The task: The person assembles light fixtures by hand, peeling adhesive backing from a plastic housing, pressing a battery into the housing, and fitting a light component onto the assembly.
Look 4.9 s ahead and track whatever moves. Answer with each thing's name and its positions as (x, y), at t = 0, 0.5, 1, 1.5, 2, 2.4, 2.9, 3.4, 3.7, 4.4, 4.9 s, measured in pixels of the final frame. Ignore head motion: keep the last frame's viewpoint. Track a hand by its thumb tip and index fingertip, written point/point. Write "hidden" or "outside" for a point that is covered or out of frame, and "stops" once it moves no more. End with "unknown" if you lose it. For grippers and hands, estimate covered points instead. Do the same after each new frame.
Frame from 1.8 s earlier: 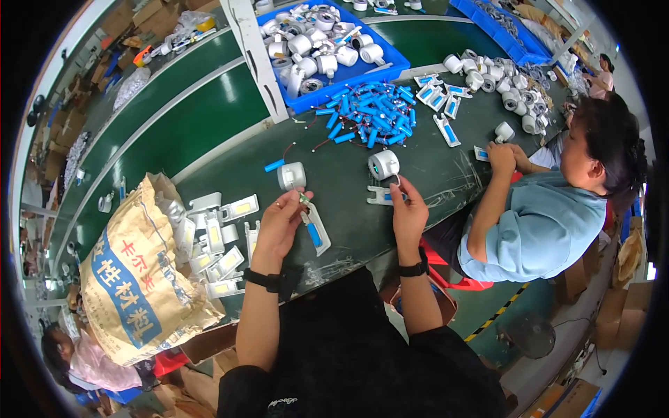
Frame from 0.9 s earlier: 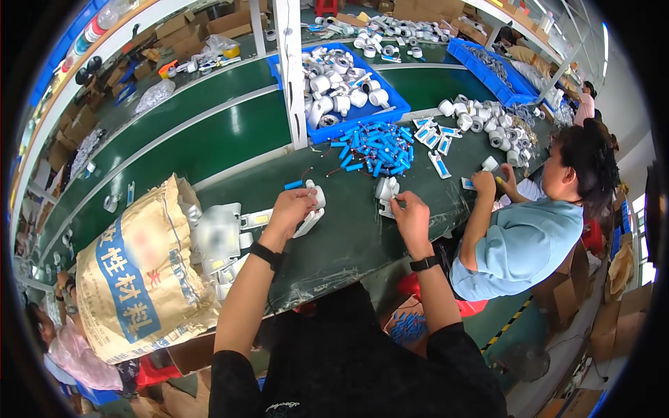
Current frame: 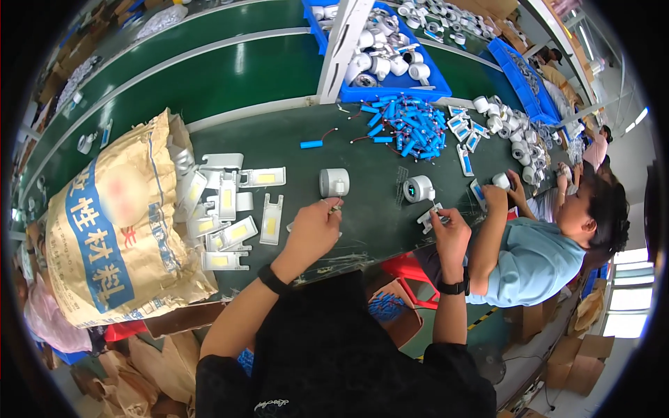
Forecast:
white lamp head with wired battery housing: (334, 185) (334, 193) (285, 110) (189, 81) (151, 100) stops
white lamp head with wired battery housing: (420, 194) (439, 193) (323, 122) (235, 72) (208, 83) stops
white lamp head with wired battery housing: hidden (441, 186) (441, 186) (441, 186) (441, 186) (431, 194) (413, 160) (274, 62) (252, 65) (245, 75) (228, 74)
white plastic housing: (262, 178) (262, 178) (262, 178) (262, 178) (262, 178) (262, 178) (262, 178) (262, 178) (262, 178) (262, 178) (275, 167)
left hand: (336, 214)/(339, 202) (338, 226)/(340, 216) (301, 81)/(297, 102) (186, 83)/(182, 90) (378, 174)/(378, 156) (416, 183)/(409, 173) (382, 158)/(383, 153) (252, 67)/(258, 71) (239, 71)/(239, 80) (233, 76)/(228, 80) (230, 134)/(224, 115)
right hand: (434, 212)/(441, 213) (422, 219)/(428, 220) (328, 96)/(327, 101) (221, 73)/(228, 75) (441, 192)/(458, 182) (432, 206)/(450, 188) (411, 176)/(428, 152) (274, 73)/(293, 52) (252, 74)/(266, 54) (322, 154)/(324, 132) (290, 171)/(296, 165)

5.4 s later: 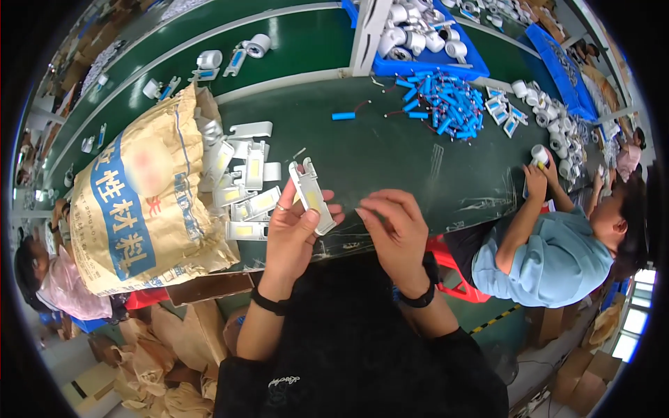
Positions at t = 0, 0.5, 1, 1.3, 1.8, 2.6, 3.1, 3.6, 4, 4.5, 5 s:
white plastic housing: (313, 198) (331, 204) (334, 222) (314, 220) (286, 219) (313, 201) (312, 206) (305, 205) (354, 202) (367, 213) (369, 208)
blue battery with wire: (343, 116) (343, 116) (343, 116) (343, 116) (329, 125) (339, 213) (323, 212) (342, 206) (386, 198) (407, 190) (352, 225)
left hand: (318, 212)/(305, 172) (325, 215)/(322, 181) (320, 221)/(332, 195) (306, 221)/(310, 195) (280, 198)/(284, 196) (331, 196)/(319, 185) (293, 187)/(308, 182) (280, 185)/(304, 177) (341, 181)/(350, 179) (358, 223)/(363, 209) (362, 192)/(361, 191)
right hand: (358, 212)/(360, 203) (344, 229)/(342, 221) (410, 194)/(414, 189) (400, 166)/(398, 170) (332, 133)/(332, 123) (341, 213)/(342, 209) (327, 214)/(330, 214) (342, 206)/(340, 210) (388, 198)/(381, 196) (408, 194)/(406, 186) (354, 235)/(355, 222)

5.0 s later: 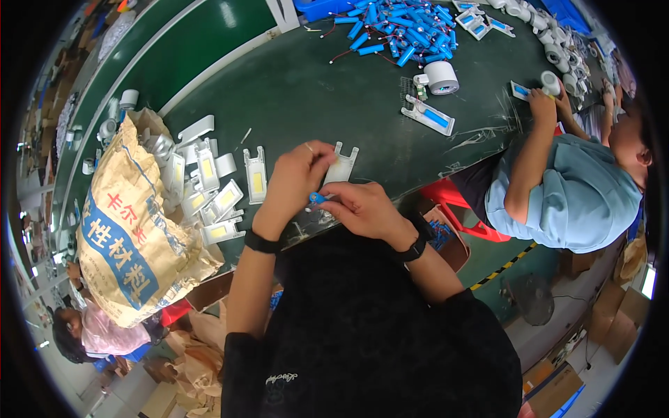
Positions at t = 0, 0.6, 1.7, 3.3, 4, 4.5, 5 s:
white plastic housing: (341, 167) (341, 167) (282, 187) hidden hidden hidden hidden
blue battery with wire: (317, 199) (374, 144) (272, 203) hidden hidden hidden hidden
white plastic housing: (256, 176) (256, 176) (256, 176) (256, 176) (256, 176) (267, 171) (307, 208)
left hand: (326, 156)/(324, 154) (327, 190)/(302, 180) (254, 181)/(286, 176) (235, 308)/(237, 302) (242, 272)/(234, 266) (255, 251)/(250, 235) (287, 203)/(292, 171)
right hand: (325, 208)/(322, 193) (381, 150)/(375, 144) (288, 200)/(291, 199) (244, 296)/(254, 298) (252, 308)/(251, 305) (266, 155)/(268, 138) (303, 187)/(298, 161)

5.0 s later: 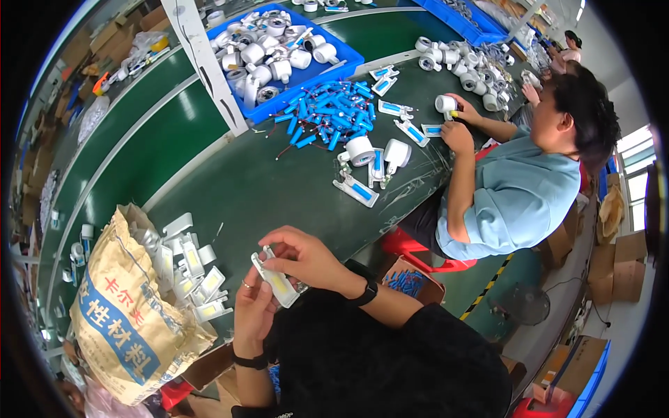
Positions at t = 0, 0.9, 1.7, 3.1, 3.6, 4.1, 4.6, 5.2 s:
white plastic housing: (277, 279) (268, 262) (273, 266) (405, 142) stops
white plastic housing: (210, 283) (210, 283) (210, 283) (210, 283) (200, 257) (232, 286) (244, 276) (253, 275)
yellow adhesive backing strip: hidden (267, 267) (280, 245) hidden hidden hidden hidden hidden
yellow adhesive backing strip: hidden hidden hidden hidden hidden (236, 286) (246, 279) (255, 279)
left hand: (261, 278)/(261, 253) (254, 266)/(254, 242) (259, 269)/(261, 254) (231, 297)/(227, 285) (220, 284)/(206, 266) (233, 297)/(207, 262) (233, 280)/(228, 253) (240, 277)/(239, 252)
right hand: (271, 264)/(264, 244) (281, 278)/(272, 275) (293, 250)/(289, 247) (403, 154)/(409, 166) (312, 223)/(309, 223) (251, 285)/(250, 295) (265, 293)/(254, 291) (272, 293)/(265, 292)

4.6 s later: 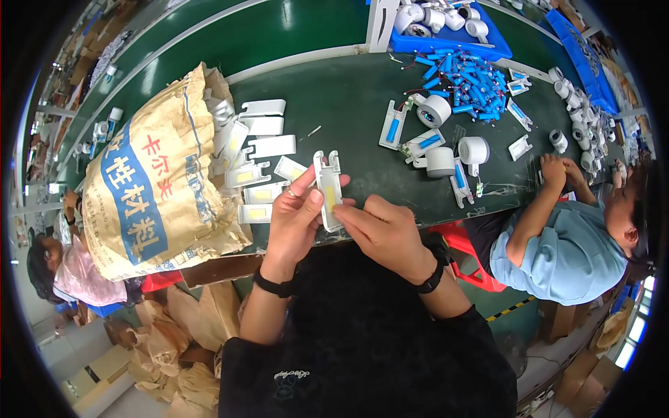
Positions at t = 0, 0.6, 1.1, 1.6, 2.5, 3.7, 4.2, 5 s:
white plastic housing: (330, 191) (340, 195) (363, 196) (509, 163) (516, 165) stops
yellow adhesive backing strip: (330, 196) (340, 200) (390, 195) (492, 265) hidden hidden hidden hidden
white lamp head with wired battery housing: (426, 113) (426, 113) (426, 113) (426, 113) (426, 113) (406, 98) (400, 97) (389, 96)
left hand: (317, 190)/(321, 160) (327, 191)/(333, 163) (356, 189)/(362, 167) (503, 154)/(497, 140) (240, 304)/(239, 298) (392, 125)/(367, 103) (359, 121)/(347, 94) (363, 101)/(356, 92)
right hand: (345, 220)/(338, 212) (353, 224)/(349, 219) (405, 200)/(407, 195) (501, 256)/(502, 254) (253, 256)/(257, 266) (461, 169)/(462, 158) (458, 130)/(463, 120) (451, 122)/(457, 118)

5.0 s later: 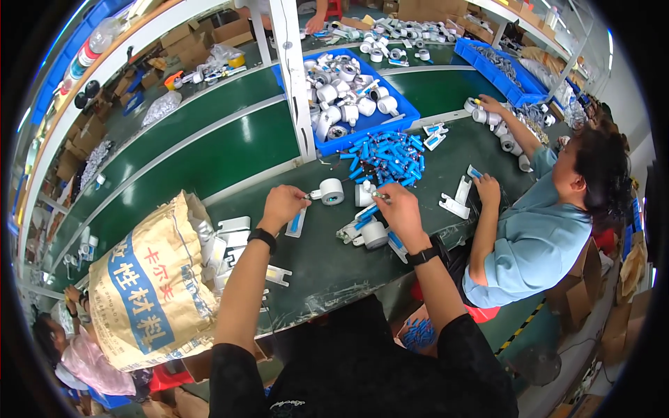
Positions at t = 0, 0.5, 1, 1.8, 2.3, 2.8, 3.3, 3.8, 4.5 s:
white lamp head with wired battery housing: (323, 195) (293, 189) (228, 162) (207, 163) (214, 165) stops
white lamp head with wired battery housing: (365, 199) (322, 191) (251, 153) (231, 149) (257, 156) stops
white lamp head with wired battery housing: (370, 233) (370, 233) (370, 233) (370, 233) (375, 232) (314, 234) (304, 239) (310, 235) (307, 232)
white lamp head with wired battery housing: (397, 245) (397, 245) (397, 245) (397, 245) (397, 245) (397, 214) (394, 216) (397, 217) (385, 214)
left hand: (309, 203)/(303, 197) (285, 181)/(279, 176) (229, 157)/(225, 155) (210, 167)/(203, 159) (375, 246)/(372, 213) (288, 243)/(318, 236) (309, 216)/(301, 206) (308, 214)/(305, 206) (302, 210)/(300, 203)
right hand: (377, 199)/(381, 193) (332, 180)/(336, 175) (262, 144)/(265, 140) (251, 172)/(248, 146) (415, 240)/(426, 224) (413, 233)/(418, 221) (412, 237)/(419, 221) (415, 236)/(422, 230) (387, 236)/(392, 232)

